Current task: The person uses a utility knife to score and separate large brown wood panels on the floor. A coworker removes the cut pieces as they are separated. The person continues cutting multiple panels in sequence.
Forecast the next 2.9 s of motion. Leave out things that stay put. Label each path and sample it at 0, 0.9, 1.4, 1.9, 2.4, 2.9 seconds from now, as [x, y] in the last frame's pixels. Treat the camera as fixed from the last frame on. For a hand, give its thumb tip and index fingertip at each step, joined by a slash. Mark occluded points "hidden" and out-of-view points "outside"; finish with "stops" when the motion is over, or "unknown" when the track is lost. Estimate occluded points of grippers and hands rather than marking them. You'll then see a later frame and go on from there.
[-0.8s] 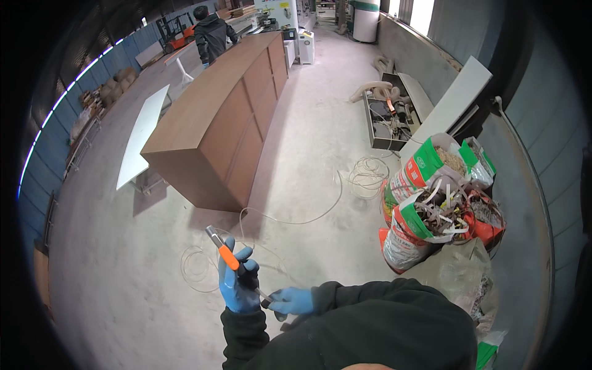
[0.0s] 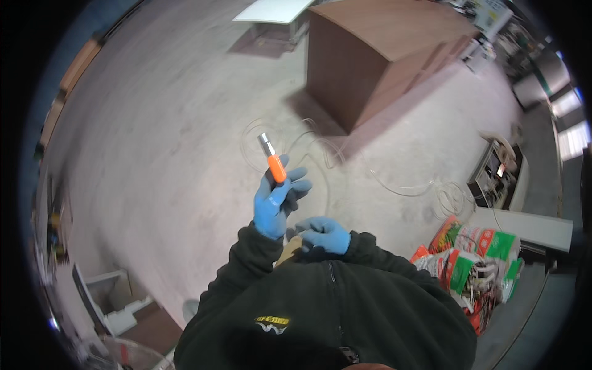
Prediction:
orange utility knife: [277, 169] [176, 131] [126, 128] [124, 106] [135, 65] [150, 41]
left hand: [286, 183]/[286, 162] [180, 134]/[178, 129] [127, 130]/[130, 123] [124, 109]/[130, 106] [134, 67]/[140, 67] [150, 42]/[154, 43]
right hand: [306, 233]/[297, 229] [194, 136]/[196, 153] [139, 129]/[139, 141] [133, 108]/[132, 120] [141, 65]/[138, 75] [150, 39]/[149, 45]

